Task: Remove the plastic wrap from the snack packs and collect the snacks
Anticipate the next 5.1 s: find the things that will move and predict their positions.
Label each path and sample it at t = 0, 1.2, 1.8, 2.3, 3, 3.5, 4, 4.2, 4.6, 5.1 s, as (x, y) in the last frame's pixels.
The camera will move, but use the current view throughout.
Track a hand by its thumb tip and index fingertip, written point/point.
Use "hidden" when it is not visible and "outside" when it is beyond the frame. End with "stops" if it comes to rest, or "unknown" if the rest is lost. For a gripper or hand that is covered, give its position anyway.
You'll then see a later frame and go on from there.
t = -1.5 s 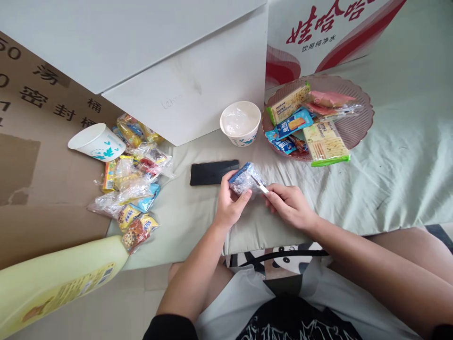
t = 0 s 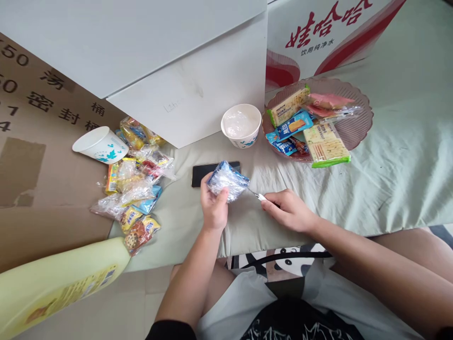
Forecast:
blue snack packs: (228, 182) (253, 197) (255, 199) (257, 199) (249, 189) (249, 189) (251, 189) (249, 190) (250, 189) (243, 198)
clear plastic wrap: (229, 183) (255, 197) (256, 199) (258, 200) (250, 189) (250, 188) (253, 191) (257, 194) (258, 198) (251, 197)
white utility knife: (262, 197) (283, 171) stops
left hand: (227, 188)/(218, 175) (254, 203)/(250, 186) (257, 205)/(253, 188) (257, 206)/(254, 189) (249, 193)/(241, 175) (243, 188)/(248, 181) (252, 195)/(244, 178) (253, 200)/(249, 184) (239, 193)/(233, 182) (205, 187)/(203, 185)
right hand: (260, 201)/(277, 212) (272, 194)/(266, 184) (266, 201)/(261, 186) (266, 200)/(263, 189) (268, 193)/(259, 182) (266, 196)/(258, 185) (261, 203)/(260, 194) (267, 198)/(269, 203) (278, 192)/(277, 202) (286, 191)/(283, 197)

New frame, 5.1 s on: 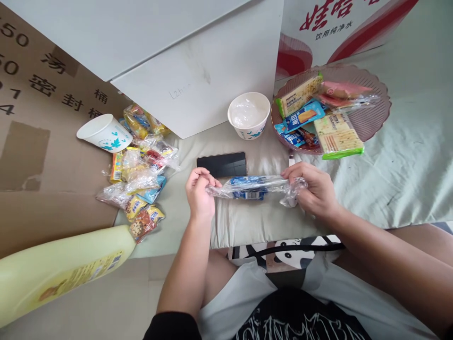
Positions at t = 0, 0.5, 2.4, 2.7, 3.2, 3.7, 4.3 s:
blue snack packs: (248, 188) (252, 194) (307, 125) stops
clear plastic wrap: (257, 188) (260, 182) (254, 208) (255, 212) (258, 198) (260, 198) (255, 189)
left hand: (210, 176)/(208, 175) (243, 189)/(242, 197) (202, 186)/(208, 197) (240, 208)/(241, 188) (204, 174)/(203, 161) (224, 176)/(222, 172) (217, 178)/(207, 161)
right hand: (292, 182)/(290, 188) (273, 222)/(264, 216) (317, 185)/(315, 121) (280, 203)/(278, 196) (313, 166)/(319, 171) (306, 168)/(306, 163) (299, 172)/(298, 150)

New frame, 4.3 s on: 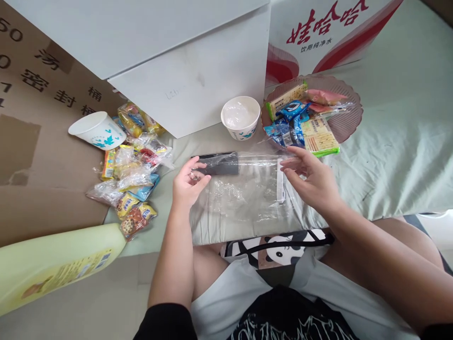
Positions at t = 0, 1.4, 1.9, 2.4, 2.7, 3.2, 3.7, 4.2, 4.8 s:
clear plastic wrap: (245, 186) (254, 210) (256, 195) (257, 197) (254, 197) (253, 199) (245, 196) stops
left hand: (209, 176)/(199, 160) (211, 168)/(234, 162) (212, 172)/(230, 155) (242, 184)/(229, 155) (236, 177)/(221, 155) (240, 180)/(233, 161) (228, 173)/(214, 154) (240, 184)/(237, 171) (245, 194)/(243, 176)
right hand: (284, 170)/(283, 150) (262, 189)/(262, 166) (267, 192)/(261, 197) (266, 192)/(257, 193) (267, 193)/(257, 194) (264, 196)/(257, 200) (264, 195)/(255, 196) (261, 197)/(250, 197) (263, 195)/(253, 177)

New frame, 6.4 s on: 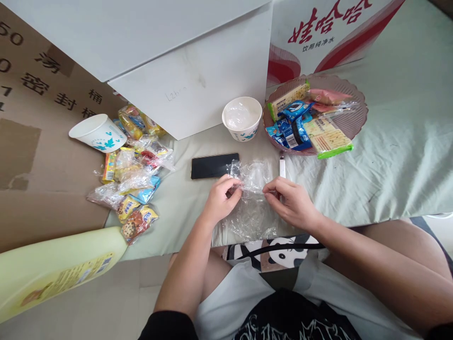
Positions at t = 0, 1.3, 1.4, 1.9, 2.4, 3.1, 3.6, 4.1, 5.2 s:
clear plastic wrap: (253, 197) (252, 198) (254, 198) (250, 210) (258, 209) (255, 203) (256, 207) (256, 202) (254, 204)
left hand: (240, 188)/(244, 187) (243, 191)/(247, 192) (242, 190)/(244, 190) (238, 184)/(235, 186) (239, 182)/(235, 187) (243, 190)/(237, 170) (247, 196)/(245, 188) (239, 189)/(241, 189) (242, 189)/(242, 191)
right hand: (268, 193)/(264, 196) (266, 194)/(262, 199) (270, 191)/(265, 194) (270, 193)/(266, 192) (267, 193)/(252, 195) (265, 192)/(263, 193) (265, 195)/(263, 195) (266, 195)/(263, 196) (265, 198)/(258, 201)

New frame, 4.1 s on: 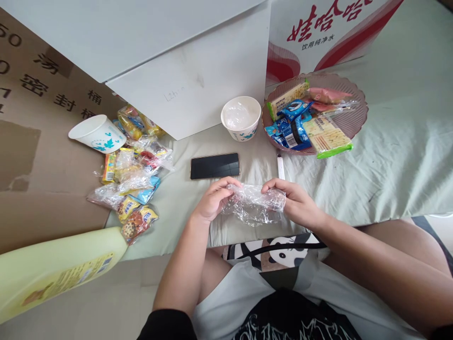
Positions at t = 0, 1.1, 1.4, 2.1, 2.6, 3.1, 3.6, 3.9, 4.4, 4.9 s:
clear plastic wrap: (255, 202) (253, 204) (253, 204) (255, 203) (231, 187) (284, 157) (289, 162) (287, 165) (234, 95) (239, 105)
left hand: (238, 189)/(240, 189) (241, 189)/(241, 191) (242, 189)/(242, 192) (239, 192)/(236, 193) (220, 179)/(203, 176) (289, 157)/(298, 131) (300, 164)/(287, 156) (292, 157)/(276, 155) (240, 100)/(236, 87) (257, 122)/(258, 123)
right hand: (264, 195)/(262, 196) (264, 199)/(257, 201) (266, 199)/(258, 201) (273, 200)/(263, 196) (279, 186)/(271, 186) (289, 177)/(283, 173) (302, 157)/(297, 153) (316, 161)/(308, 163) (295, 161)/(288, 166) (290, 165)/(284, 173)

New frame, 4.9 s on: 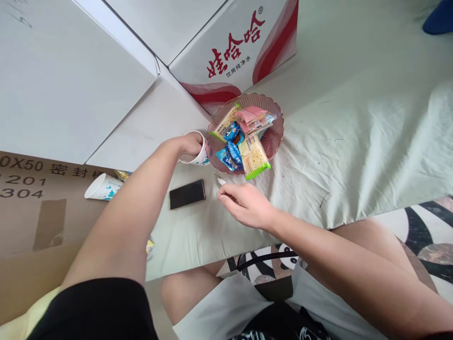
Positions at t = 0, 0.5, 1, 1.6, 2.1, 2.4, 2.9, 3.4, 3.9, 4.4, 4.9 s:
clear plastic wrap: (180, 148) (190, 151) stops
white utility knife: (222, 182) (222, 182) (222, 182) (225, 195) (219, 206) (217, 205) (212, 215) (216, 188) (223, 191) stops
wrapped yellow and brown snack packs: (149, 247) (149, 247) (143, 253) (181, 237) (196, 207) (195, 207) (198, 206) (204, 216) (212, 220) stops
left hand: (204, 155)/(206, 154) (153, 225)/(151, 223) (152, 250)/(135, 240) (152, 243)/(172, 220) (179, 208)/(188, 192) (176, 209)/(185, 192) (176, 209)/(184, 192) (182, 217)/(195, 199) (195, 219)/(207, 202) stops
right hand: (219, 197)/(218, 205) (227, 214)/(224, 213) (229, 214)/(228, 213) (230, 209)/(227, 207) (228, 210)/(217, 205) (224, 210)/(217, 204) (220, 217)/(209, 213) (226, 208)/(219, 199) (218, 219)/(212, 211) stops

